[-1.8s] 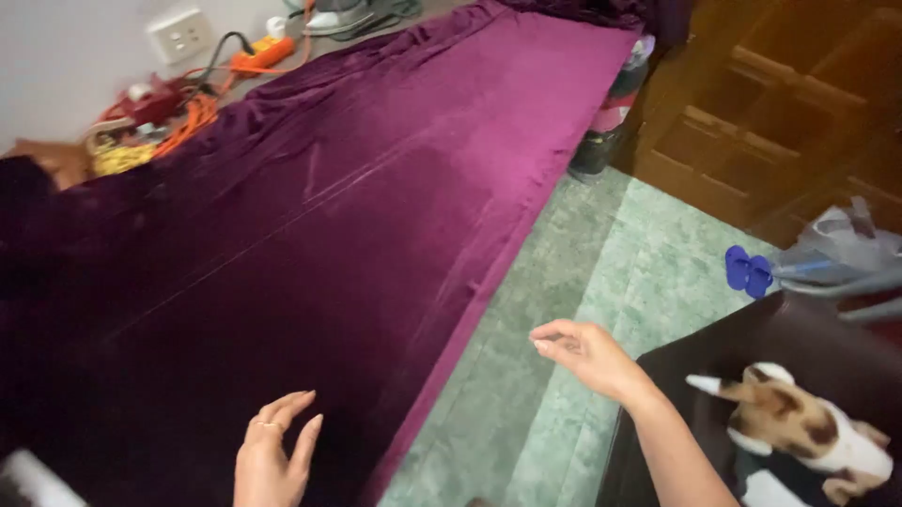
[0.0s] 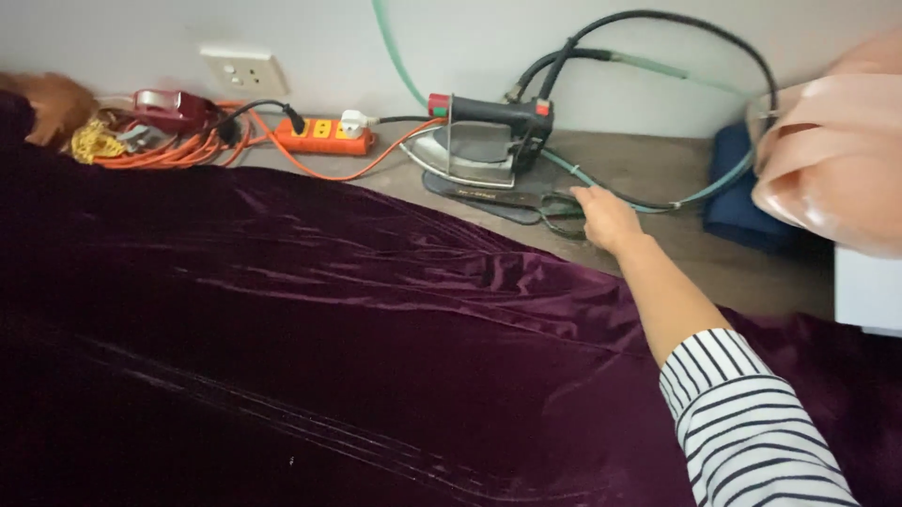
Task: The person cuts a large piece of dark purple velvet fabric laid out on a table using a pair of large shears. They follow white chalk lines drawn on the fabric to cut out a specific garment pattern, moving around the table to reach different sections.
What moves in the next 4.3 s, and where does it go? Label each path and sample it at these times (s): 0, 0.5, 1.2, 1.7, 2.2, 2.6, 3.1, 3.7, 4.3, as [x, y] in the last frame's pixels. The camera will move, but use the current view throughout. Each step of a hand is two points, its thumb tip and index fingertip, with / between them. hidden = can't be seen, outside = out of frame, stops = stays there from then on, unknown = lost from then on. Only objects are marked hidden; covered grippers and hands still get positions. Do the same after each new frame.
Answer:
large shears with green handles: [533, 204] [542, 220] outside outside outside outside outside outside outside
right hand: [591, 221]/[576, 192] [603, 238]/[599, 218] outside outside outside outside outside outside outside

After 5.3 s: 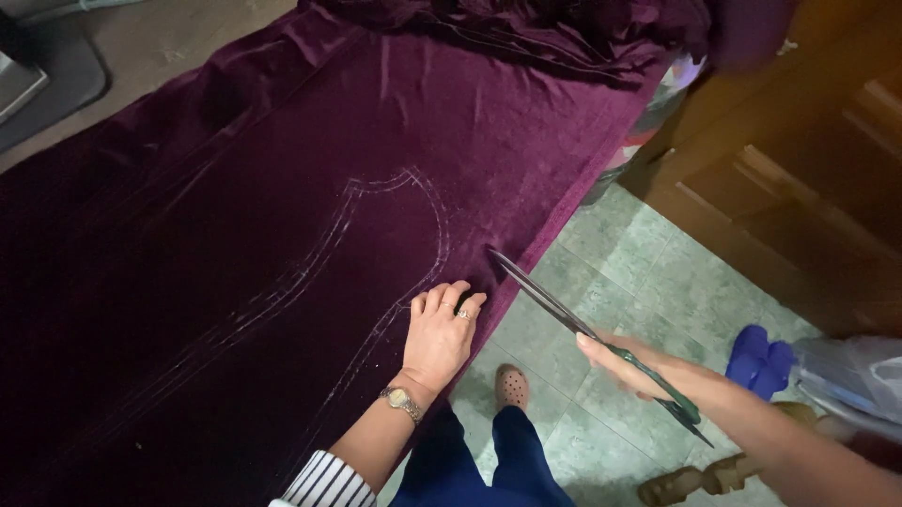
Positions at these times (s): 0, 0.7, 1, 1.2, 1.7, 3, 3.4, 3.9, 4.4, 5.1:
large shears with green handles: [589, 335] [558, 315] [530, 293] [533, 299] [515, 277] [512, 249] [515, 254] [503, 237] [501, 234] [521, 194]
left hand: [474, 313]/[481, 298] [467, 315]/[481, 296] [472, 316]/[480, 297] [471, 314]/[479, 298] [469, 315]/[478, 297] [424, 200]/[396, 162] [423, 200]/[395, 162] stops
right hand: [578, 336]/[589, 359] [548, 310]/[568, 350] [506, 283]/[530, 329] [507, 291]/[535, 330] [492, 267]/[519, 306] [485, 241]/[505, 266] [490, 252]/[512, 284] [486, 235]/[515, 274] [476, 232]/[504, 268] [513, 198]/[535, 234]

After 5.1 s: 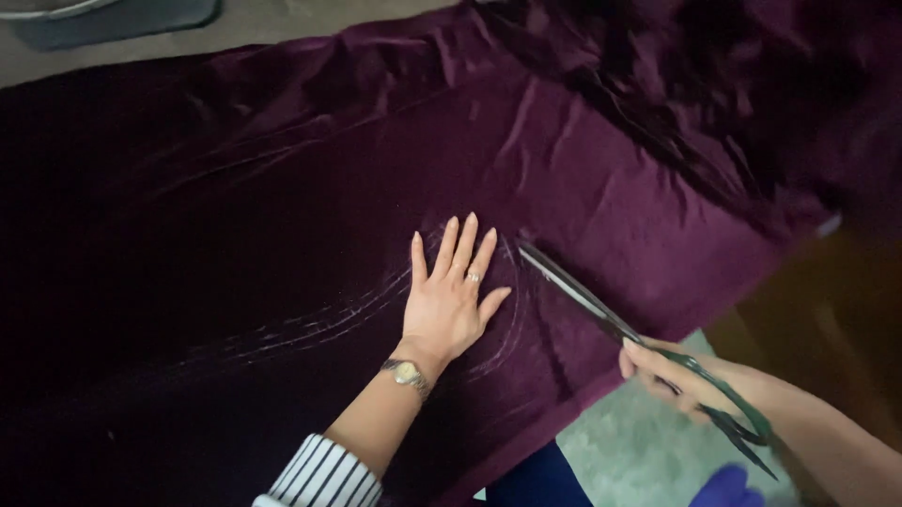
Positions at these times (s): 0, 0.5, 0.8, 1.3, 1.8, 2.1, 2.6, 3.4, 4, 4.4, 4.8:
large shears with green handles: [634, 341] [653, 277] [655, 255] [646, 230] [645, 219] [649, 217] [645, 210] [637, 196] [641, 198] [630, 208] [631, 216]
left hand: [507, 289]/[494, 230] [528, 313]/[519, 287] [536, 314]/[528, 280] [536, 309]/[528, 279] [536, 312]/[528, 282] [537, 312]/[528, 281] [537, 312]/[528, 282] [538, 312]/[528, 280] [537, 309]/[526, 278] stops
right hand: [624, 343]/[632, 392] [654, 286]/[664, 318] [670, 264]/[667, 285] [647, 233]/[670, 262] [651, 237]/[678, 238] [649, 231]/[676, 239] [646, 221]/[679, 229] [644, 214]/[674, 209] [645, 216]/[680, 205] [630, 226]/[664, 217] [631, 236]/[664, 232]

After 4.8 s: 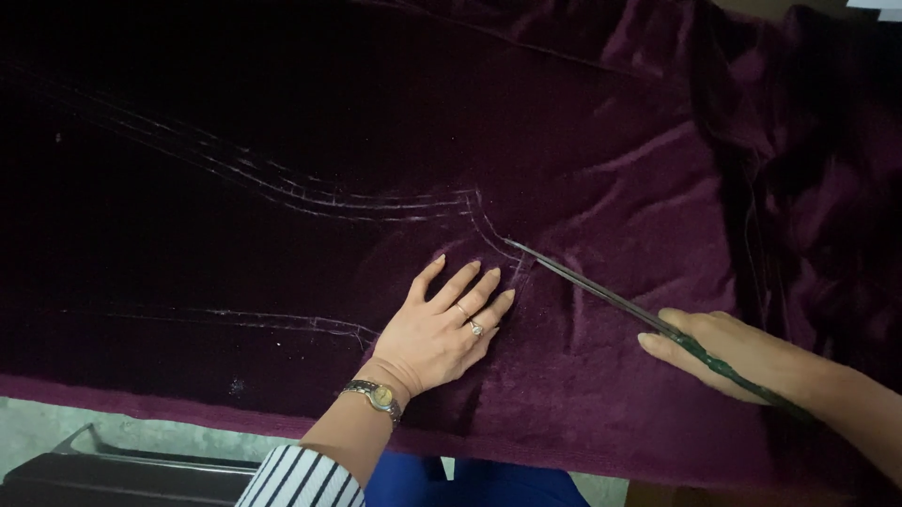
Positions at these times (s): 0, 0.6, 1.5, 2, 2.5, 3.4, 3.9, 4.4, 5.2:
large shears with green handles: [660, 325] [652, 329] [604, 350] [577, 358] [565, 359] [530, 338] [528, 339] [582, 358] [715, 218]
left hand: [499, 329]/[514, 294] [498, 328]/[513, 292] [492, 330]/[510, 292] [493, 333]/[509, 293] [491, 330]/[491, 300] [488, 328]/[483, 306] [490, 327]/[486, 307] [491, 331]/[487, 311] [495, 279]/[443, 228]
right hand: [643, 343]/[678, 366] [633, 341]/[666, 371] [586, 363]/[624, 397] [552, 360]/[574, 404] [541, 363]/[557, 408] [505, 340]/[494, 363] [503, 340]/[524, 387] [587, 379]/[590, 403] [714, 246]/[756, 245]

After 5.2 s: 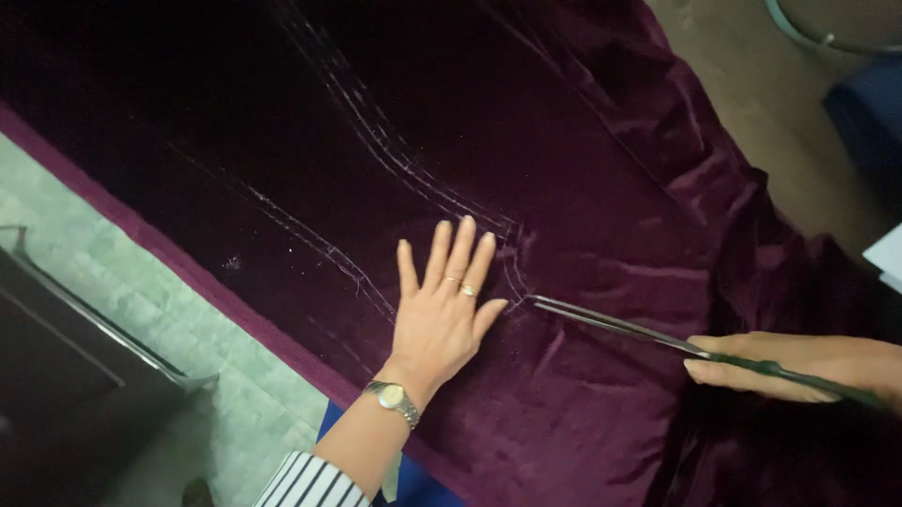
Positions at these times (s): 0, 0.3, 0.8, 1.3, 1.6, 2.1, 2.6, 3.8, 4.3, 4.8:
large shears with green handles: [698, 352] [694, 334] [669, 284] [648, 260] [635, 257] [633, 254] [638, 256] [642, 282] [651, 296] [649, 295]
left hand: [503, 302]/[488, 237] [513, 313]/[502, 249] [501, 397]/[494, 354] [497, 393]/[483, 352] [497, 392]/[478, 350] stops
right hand: [686, 373]/[717, 390] [690, 357]/[718, 368] [672, 309]/[704, 305] [658, 284]/[690, 272] [647, 278]/[676, 264] [643, 275]/[675, 257] [649, 279]/[682, 251] [646, 310]/[679, 288] [658, 319]/[691, 308] [654, 320]/[687, 309]

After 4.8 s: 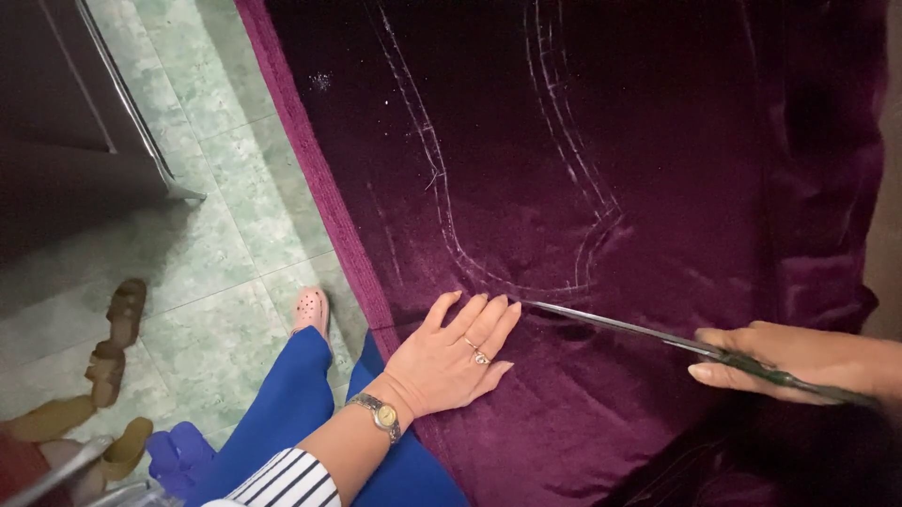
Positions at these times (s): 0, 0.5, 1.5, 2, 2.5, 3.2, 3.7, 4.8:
large shears with green handles: [702, 349] [692, 354] [681, 364] [664, 359] [654, 362] [643, 376] [627, 375] [593, 382]
left hand: [511, 361]/[519, 307] [511, 360]/[518, 309] [498, 326]/[508, 287] [483, 335]/[499, 312] [419, 325]/[445, 301] [415, 329]/[435, 303] stops
right hand: [693, 374]/[733, 381] [681, 380]/[714, 389] [668, 387]/[710, 399] [650, 380]/[691, 393] [639, 384]/[686, 395] [625, 392]/[665, 411] [608, 391]/[650, 410] [572, 391]/[605, 420]

